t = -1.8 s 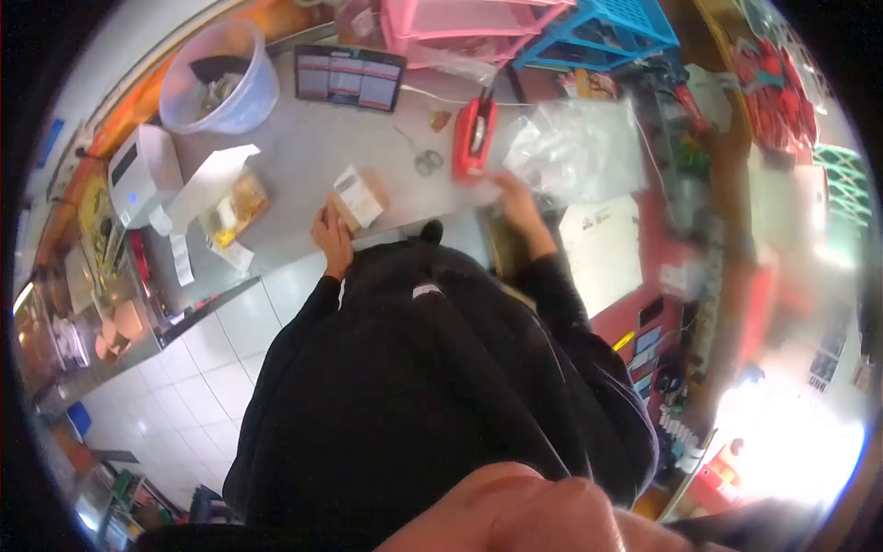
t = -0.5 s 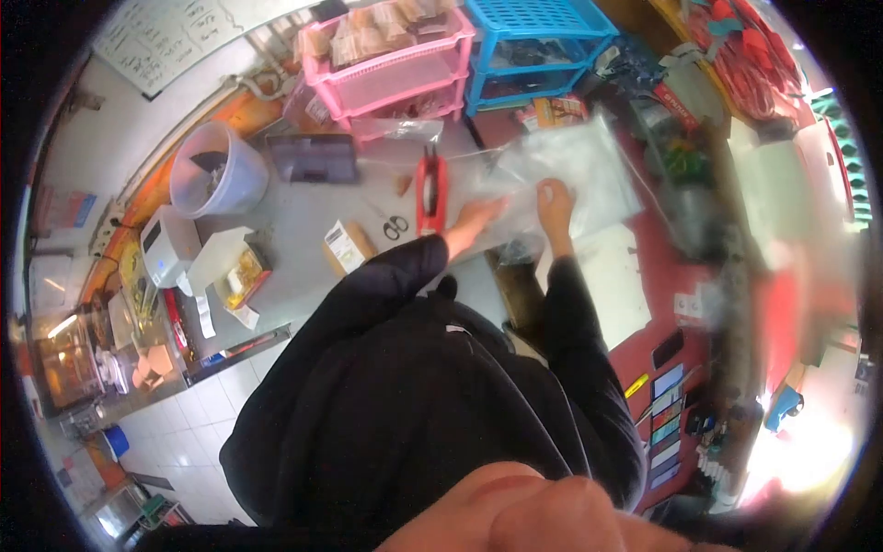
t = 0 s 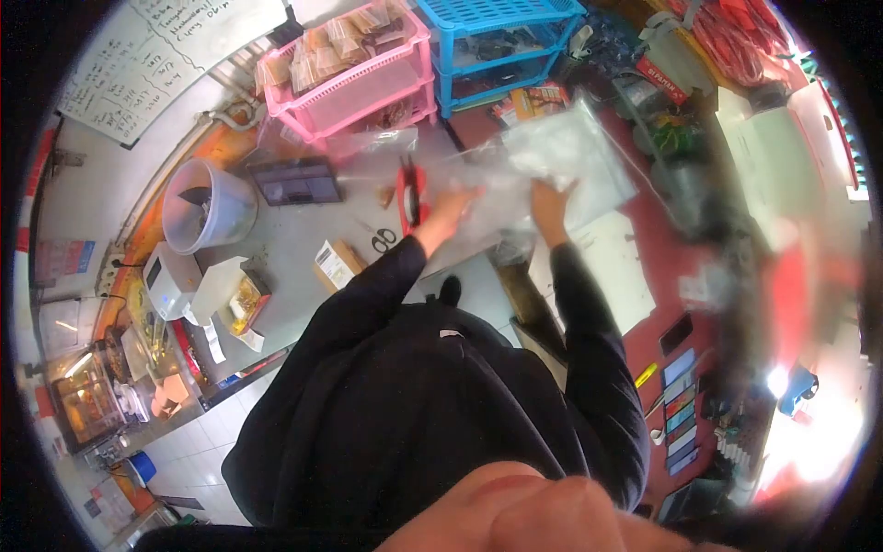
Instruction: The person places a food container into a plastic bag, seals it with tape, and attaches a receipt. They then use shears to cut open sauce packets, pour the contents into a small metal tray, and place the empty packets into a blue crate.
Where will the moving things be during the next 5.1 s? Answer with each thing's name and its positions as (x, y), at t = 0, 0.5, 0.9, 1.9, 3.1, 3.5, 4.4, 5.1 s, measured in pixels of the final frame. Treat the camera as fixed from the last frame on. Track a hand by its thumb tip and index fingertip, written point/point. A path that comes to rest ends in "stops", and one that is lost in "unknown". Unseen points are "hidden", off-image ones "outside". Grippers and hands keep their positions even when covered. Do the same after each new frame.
clear plastic bag: (462, 190) (344, 163) (415, 151) (417, 153) (402, 246) (378, 252) (358, 306) (508, 197)
left hand: (478, 189)/(473, 190) (349, 152)/(309, 151) (494, 168)/(494, 143) (472, 179)/(462, 153) (405, 213)/(411, 219) (354, 183)/(348, 193) (273, 290)/(299, 265) (454, 200)/(454, 162)
right hand: (536, 189)/(535, 180) (510, 177)/(535, 154) (495, 196)/(502, 181) (547, 169)/(573, 154) (376, 291)/(393, 298) (368, 330)/(387, 336) (461, 290)/(428, 233) (672, 175)/(668, 176)

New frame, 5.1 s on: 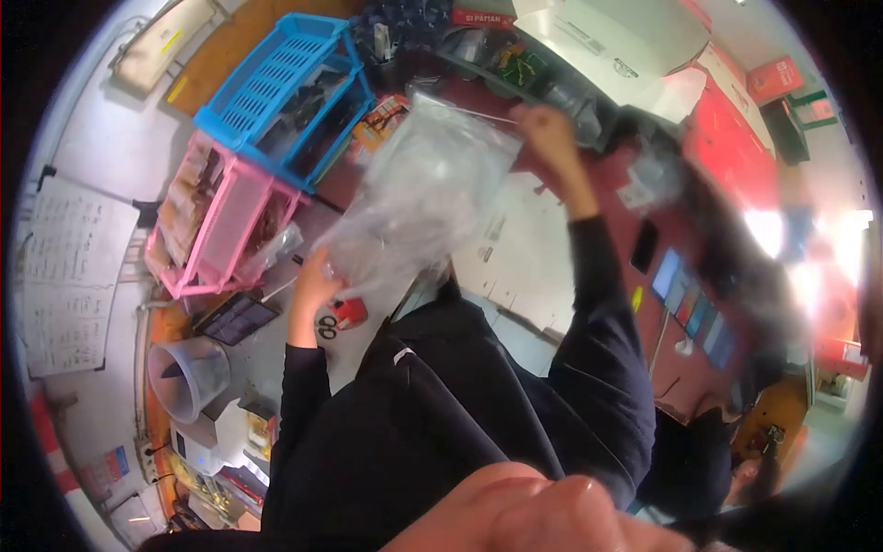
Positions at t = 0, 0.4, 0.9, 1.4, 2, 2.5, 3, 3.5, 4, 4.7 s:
brown food box with white label: (299, 366) (299, 366) (299, 366) (299, 366) (300, 363) (300, 361) (288, 410) (302, 398) (280, 422) (266, 447)
clear plastic bag: (386, 241) (387, 252) (385, 254) (389, 289) (261, 423) (275, 445) (289, 412) (292, 410) (266, 433) (252, 462)
left hand: (341, 277)/(323, 244) (342, 305)/(323, 272) (345, 302)/(325, 270) (352, 333)/(341, 294) (292, 442)/(243, 421) (300, 472)/(259, 459) (316, 433)/(274, 413) (291, 450)/(274, 432) (237, 464)/(208, 447) (223, 469)/(207, 456)
right hand: (521, 117)/(519, 119) (592, 121)/(599, 125) (609, 126)/(612, 127) (609, 83)/(607, 78) (255, 416)/(245, 422) (301, 381)/(263, 366) (296, 422)/(262, 425) (304, 387)/(288, 376) (300, 380)/(289, 381) (269, 439)/(266, 441)

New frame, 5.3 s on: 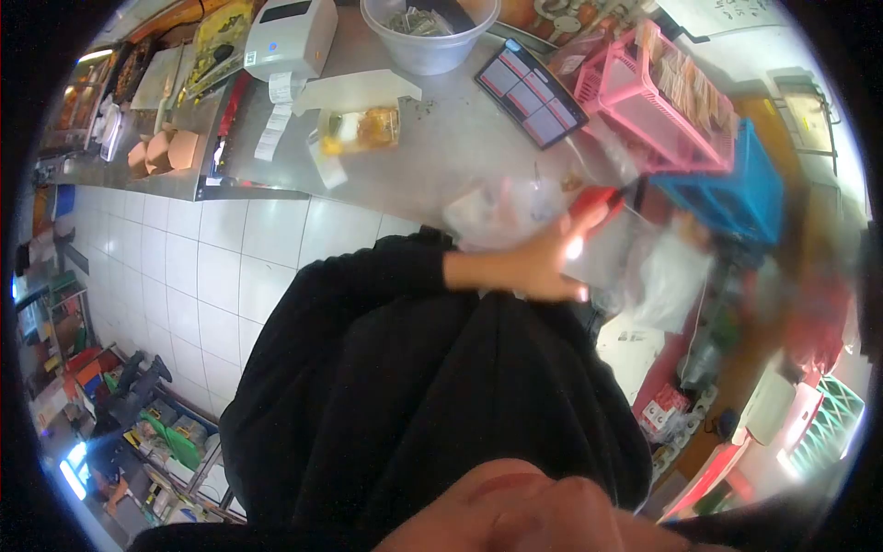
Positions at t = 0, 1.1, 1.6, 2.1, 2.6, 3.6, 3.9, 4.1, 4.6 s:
brown food box with white label: (476, 214) (667, 270) (667, 312) (717, 311) (690, 310) (628, 281) (642, 289) (589, 255) (513, 218)
clear plastic bag: (504, 214) (717, 243) (719, 318) (729, 322) (708, 287) (610, 204) (629, 218) (577, 190) (509, 174)
left hand: (583, 293)/(603, 210) (611, 252)/(629, 211) (652, 243)/(657, 320) (682, 286)/(693, 265) (677, 283)/(680, 270) (599, 247)/(594, 252) (619, 248)/(609, 247) (568, 222)/(554, 222) (495, 196)/(488, 194)
right hand: (481, 217)/(494, 192) (707, 214)/(690, 172) (721, 299)/(698, 309) (735, 291)/(733, 264) (704, 285)/(712, 265) (722, 231)/(725, 228) (731, 245)/(733, 242) (743, 261)/(744, 256) (648, 221)/(643, 215)

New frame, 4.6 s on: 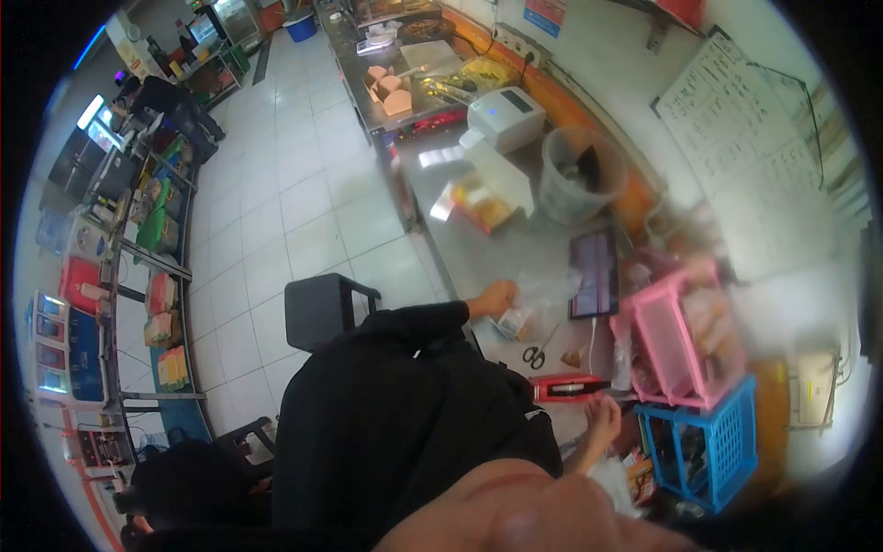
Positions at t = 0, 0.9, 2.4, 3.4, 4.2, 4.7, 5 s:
brown food box with white label: (512, 322) (497, 310) (497, 298) (496, 309) (481, 354) outside outside
clear plastic bag: (535, 299) (534, 299) (527, 255) (529, 267) (531, 373) outside outside
left hand: (514, 305)/(511, 300) (505, 293)/(513, 292) (519, 285)/(520, 287) (509, 292)/(512, 291) (496, 352)/(506, 355) outside outside
right hand: (607, 398)/(606, 395) (534, 326)/(533, 331) (516, 294)/(520, 290) (525, 287)/(525, 292) (481, 409)/(481, 408) outside outside

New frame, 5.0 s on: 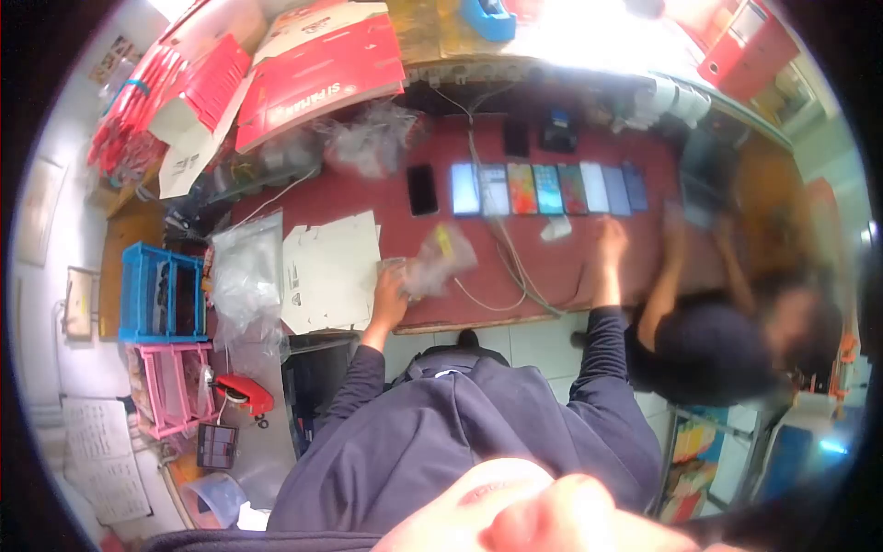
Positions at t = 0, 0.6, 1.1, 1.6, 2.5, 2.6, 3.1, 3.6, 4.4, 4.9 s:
white printed receipt: hidden (688, 102) (688, 103) (692, 97) (649, 115) (627, 109) (515, 54) outside outside outside
left hand: (405, 289)/(405, 268) (328, 349)/(316, 342) (326, 341)/(314, 333) (321, 345)/(309, 336) (317, 241)/(308, 228) (341, 196)/(336, 181) (511, 113)/(529, 64) (501, 33)/outside (507, 37)/outside (498, 29)/outside
right hand: (606, 215)/(599, 219) (663, 118)/(669, 120) (664, 109)/(671, 112) (684, 101)/(690, 102) (655, 128)/(676, 64) (635, 121)/(653, 54) (534, 98)/(524, 30) outside outside (516, 35)/(520, 37)

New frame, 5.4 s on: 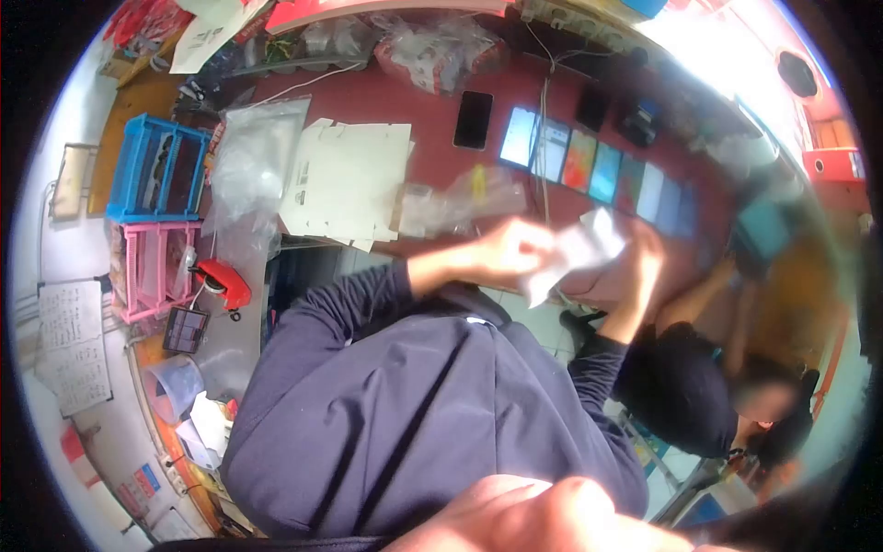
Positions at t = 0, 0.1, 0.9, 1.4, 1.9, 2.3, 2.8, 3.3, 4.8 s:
clear plastic bag: (458, 200) (458, 200) (368, 208) (363, 210) (360, 209) (340, 230) hidden hidden hidden
white printed receipt: (573, 254) (526, 274) (426, 218) (425, 217) (424, 218) (410, 222) hidden hidden hidden
white printed receipt: hidden hidden (250, 435) (250, 435) (250, 435) (250, 435) (250, 435) (250, 435) (161, 385)
left hand: (534, 262)/(557, 257) (504, 282)/(524, 273) (428, 230)/(428, 195) (427, 235)/(421, 188) (427, 237)/(423, 188) (412, 245)/(396, 204) (262, 365)/(255, 361) (249, 446)/(251, 455) (139, 428)/(131, 408)
right hand: (636, 224)/(632, 223) (611, 239)/(607, 237) (450, 218)/(454, 219) (417, 222)/(439, 201) (446, 214)/(459, 206) (455, 192)/(450, 174) (204, 266)/(200, 259) (194, 274)/(193, 270) (157, 416)/(161, 413)

